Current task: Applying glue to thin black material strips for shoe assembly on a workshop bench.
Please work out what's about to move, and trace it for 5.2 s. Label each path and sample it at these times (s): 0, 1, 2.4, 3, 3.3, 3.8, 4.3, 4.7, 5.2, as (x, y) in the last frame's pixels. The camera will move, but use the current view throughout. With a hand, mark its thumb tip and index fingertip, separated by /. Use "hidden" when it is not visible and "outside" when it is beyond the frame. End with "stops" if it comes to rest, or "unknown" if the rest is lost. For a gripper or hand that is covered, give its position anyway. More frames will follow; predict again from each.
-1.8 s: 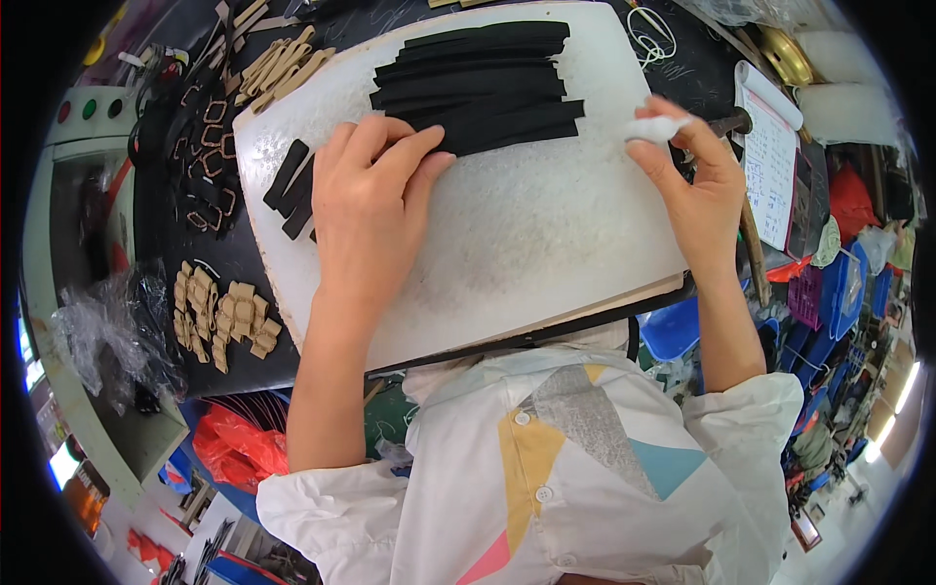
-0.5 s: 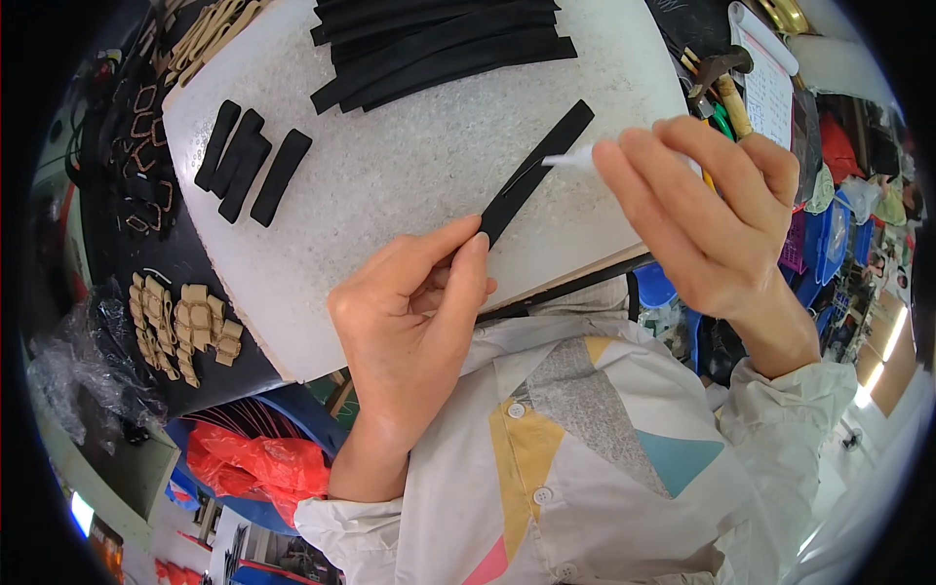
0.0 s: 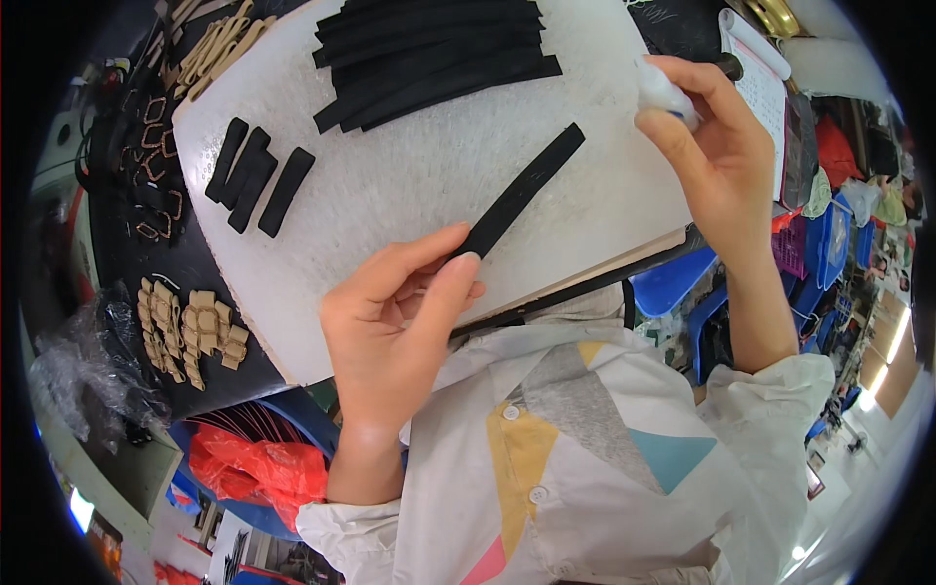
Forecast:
small white glue bottle: (661, 94) (642, 68) (642, 68) (642, 68) (642, 68) (699, 106) (705, 148) (707, 150) (703, 130)
black material strip: (524, 187) (504, 228) (496, 233) (501, 232) (266, 173) (252, 175) stops
black material strip: hidden hidden hidden hidden (459, 96) (476, 114) (532, 157) (532, 145) (310, 2)
left hand: (465, 266)/(459, 232) (457, 274)/(477, 240) (470, 287)/(469, 242) (454, 272)/(473, 241) (278, 212)/(257, 178) (366, 174)/(377, 127) (435, 254)/(455, 213) (451, 220)/(480, 179) (252, 45)/(246, 24)
right hand: (635, 118)/(640, 79) (554, 250)/(535, 216) (546, 256)/(525, 222) (572, 231)/(545, 206) (634, 109)/(685, 48) (649, 114)/(672, 56) (662, 172)/(688, 118) (664, 180)/(689, 127) (668, 157)/(685, 121)

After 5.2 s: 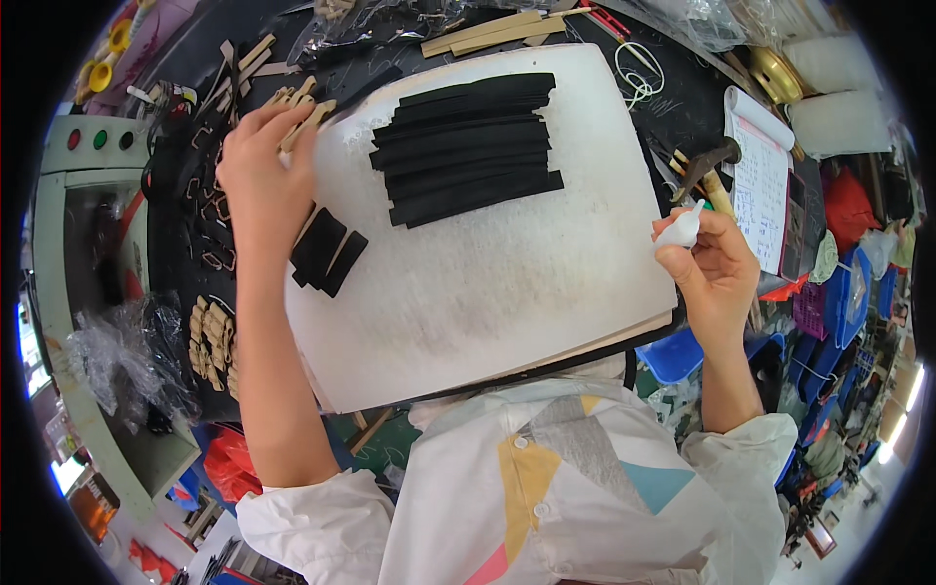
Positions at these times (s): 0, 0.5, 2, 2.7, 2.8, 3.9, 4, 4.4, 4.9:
small white glue bottle: (680, 230) (659, 220) (616, 235) (579, 296) (563, 299) (643, 206) (639, 204) stops
black material strip: hidden hidden (506, 212) (537, 278) (539, 277) (524, 304) (521, 306) (515, 323) (516, 329)
left hand: (314, 127)/(308, 104) (467, 192)/(467, 109) (431, 260)/(438, 243) (486, 335)/(484, 320) (486, 335)/(484, 321) (462, 346)/(463, 330) (457, 346)/(457, 331) (453, 352)/(458, 336) (473, 365)/(497, 336)
right hand: (651, 252)/(670, 219) (627, 249)/(645, 207) (587, 255)/(603, 218) (615, 302)/(593, 276) (607, 306)/(582, 281) (626, 216)/(635, 177) (631, 208)/(649, 170) (571, 319)/(573, 307) (565, 339)/(533, 323)

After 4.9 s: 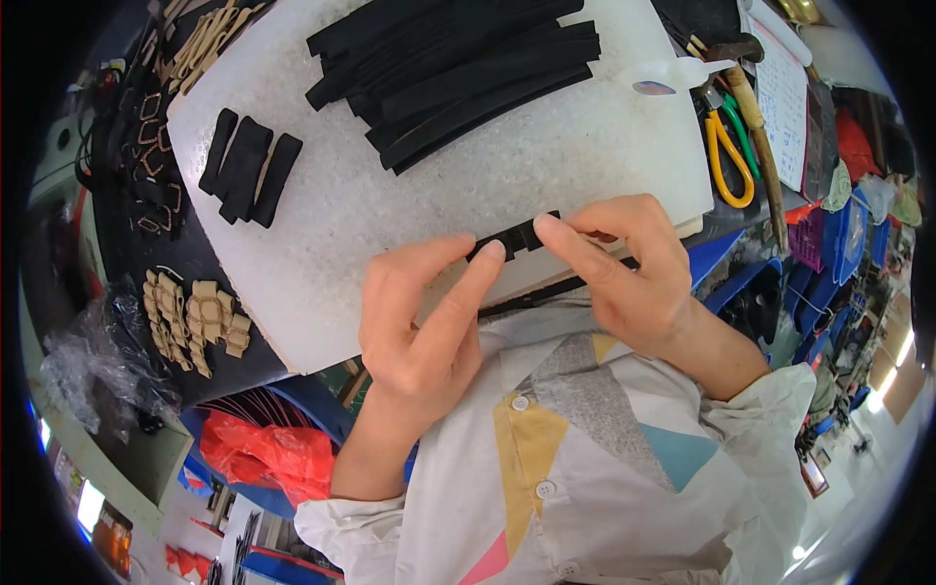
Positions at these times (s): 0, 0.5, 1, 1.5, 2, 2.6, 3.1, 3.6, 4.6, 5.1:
small white glue bottle: (670, 76) (670, 76) (670, 76) (670, 76) (670, 76) (702, 96) (724, 135) (618, 194) (582, 213) (690, 76)
black material strip: (516, 238) (521, 236) (518, 232) (523, 242) (286, 180) stops
black material strip: hidden hidden hidden hidden hidden (480, 68) (505, 70) (552, 192) (561, 190) (548, 203)
left hand: (462, 291)/(492, 248) (472, 295)/(498, 244) (476, 293)/(489, 247) (490, 310)/(497, 262) (309, 235)/(287, 197) (419, 129)/(410, 112) (409, 107)/(400, 104) (485, 245)/(481, 231) (488, 242)/(483, 226) (478, 255)/(474, 225)
right hand: (578, 249)/(539, 228) (582, 261)/(533, 230) (573, 273)/(544, 223) (572, 266)/(546, 235) (684, 140)/(733, 98) (654, 114)/(660, 70) (684, 148)/(688, 105) (661, 222)/(644, 180) (638, 269)/(615, 211) (663, 100)/(674, 61)

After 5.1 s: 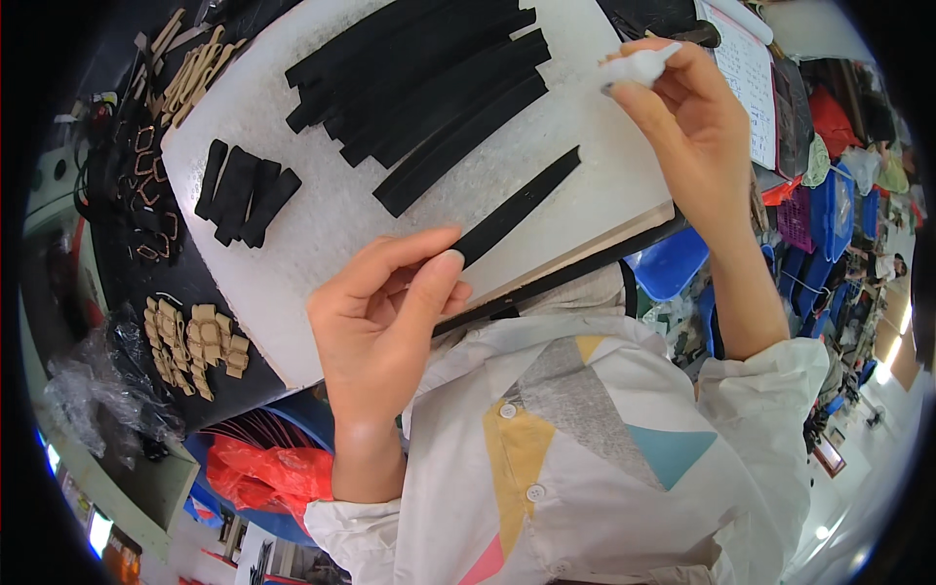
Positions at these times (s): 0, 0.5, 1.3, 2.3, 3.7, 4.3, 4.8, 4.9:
small white glue bottle: (636, 67) (620, 67) (620, 67) (620, 67) (649, 163) (512, 203) (549, 175) (518, 198)
black material strip: (518, 206) (508, 219) (503, 226) (495, 230) (258, 205) stops
left hand: (451, 259)/(445, 232) (433, 275)/(415, 247) (464, 277)/(480, 233) (461, 287)/(463, 238) (455, 261)/(450, 244) stops
right hand: (613, 94)/(620, 56) (574, 184)/(574, 148) (555, 241)/(514, 213) (549, 256)/(525, 220) (629, 194)/(636, 142) (586, 232)/(539, 189) (612, 221)/(572, 162) (594, 236)/(553, 181)

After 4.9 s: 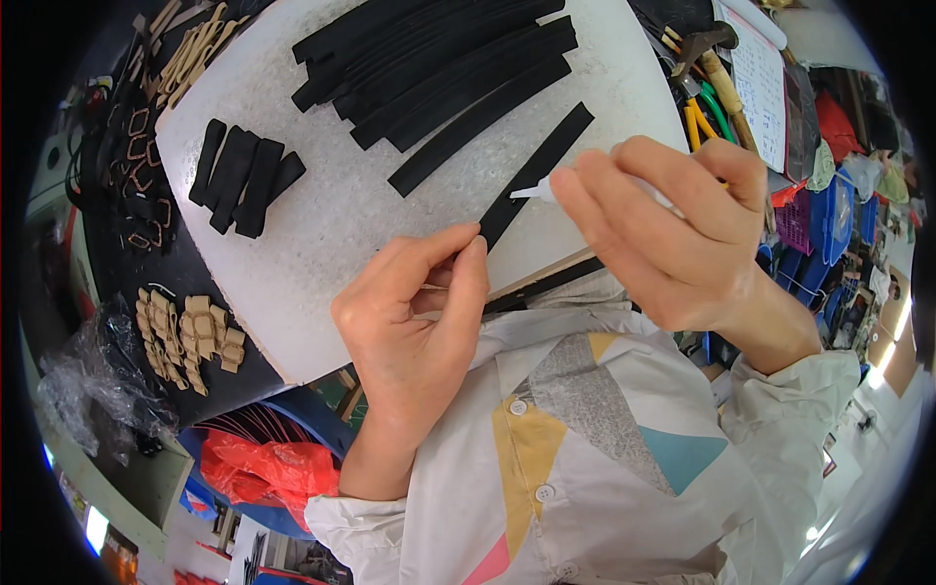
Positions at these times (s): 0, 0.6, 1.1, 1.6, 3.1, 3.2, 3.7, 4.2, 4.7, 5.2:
small white glue bottle: (546, 190) (608, 145) (647, 56) (647, 56) (647, 56) (647, 56) (647, 56) (654, 68) (604, 167) (558, 163)
black material strip: (531, 174) (529, 175) (512, 174) (514, 218) (512, 217) (508, 222) (517, 213) (284, 201) stops
black material strip: (478, 124) (478, 124) (478, 124) (478, 124) (478, 124) (478, 124) (478, 124) (485, 117) (526, 167) (525, 166)
left hand: (471, 251)/(469, 238) (469, 251)/(464, 233) (407, 277)/(407, 234) (464, 238)/(475, 222) (482, 272)/(494, 228) (486, 275)/(491, 230) (468, 257)/(491, 220) (415, 196)/(397, 172) (464, 253)/(464, 231) (463, 254)/(464, 233)
right hand: (617, 232)/(580, 174) (653, 162)/(634, 120) (660, 90)/(673, 54) (556, 213)/(551, 196) (563, 250)/(536, 203) (553, 252)/(533, 209) (599, 191)/(584, 159) (616, 87)/(632, 32) (642, 184)/(626, 138) (620, 211)/(583, 165)

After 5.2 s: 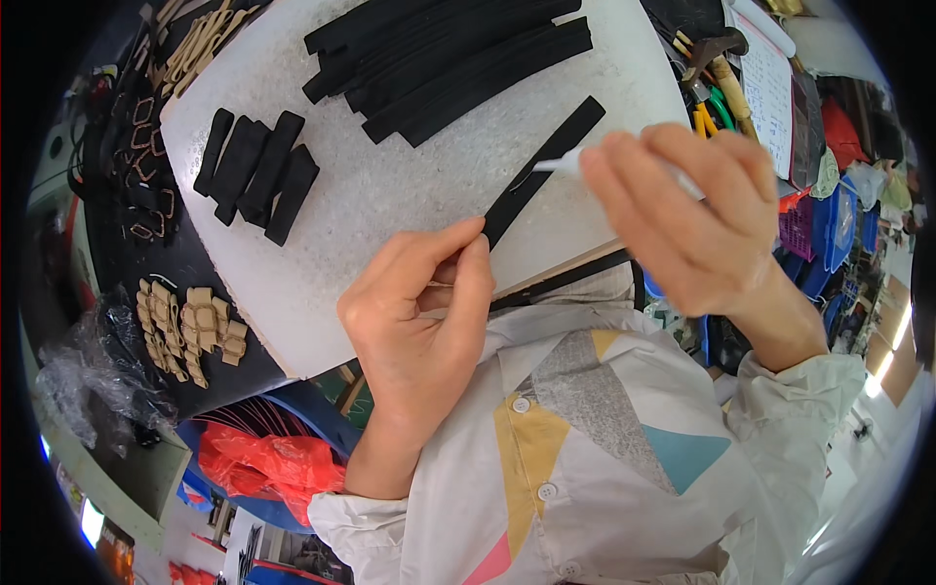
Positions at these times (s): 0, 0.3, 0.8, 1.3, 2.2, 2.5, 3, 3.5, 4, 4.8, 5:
small white glue bottle: (573, 164) (579, 170) (663, 68) (663, 70) (663, 70) (663, 70) (663, 70) (663, 70) (663, 70) (714, 108) (711, 137)
black material strip: (538, 165) (540, 167) (519, 194) (520, 216) (518, 213) (516, 214) (515, 211) (515, 223) (330, 183) (310, 227) (310, 227)
black material strip: (497, 83) (497, 83) (497, 83) (497, 83) (497, 83) (497, 83) (497, 83) (497, 83) (497, 83) (528, 79) (533, 153)
left hand: (472, 251)/(474, 230) (474, 250)/(473, 226) (427, 272)/(434, 245) (430, 270)/(436, 246) (466, 263)/(492, 223) (473, 259)/(497, 220) (470, 266)/(488, 221) (487, 277)/(493, 236) (338, 258)/(327, 219) (426, 135)/(427, 109) (434, 198)/(447, 170)
right hand: (630, 213)/(597, 167) (638, 220)/(606, 166) (630, 89)/(648, 53) (590, 196)/(595, 175) (577, 242)/(540, 210) (578, 239)/(537, 212) (575, 247)/(538, 207) (569, 257)/(547, 224) (666, 140)/(699, 102) (665, 111)/(684, 58) (665, 153)/(682, 87)

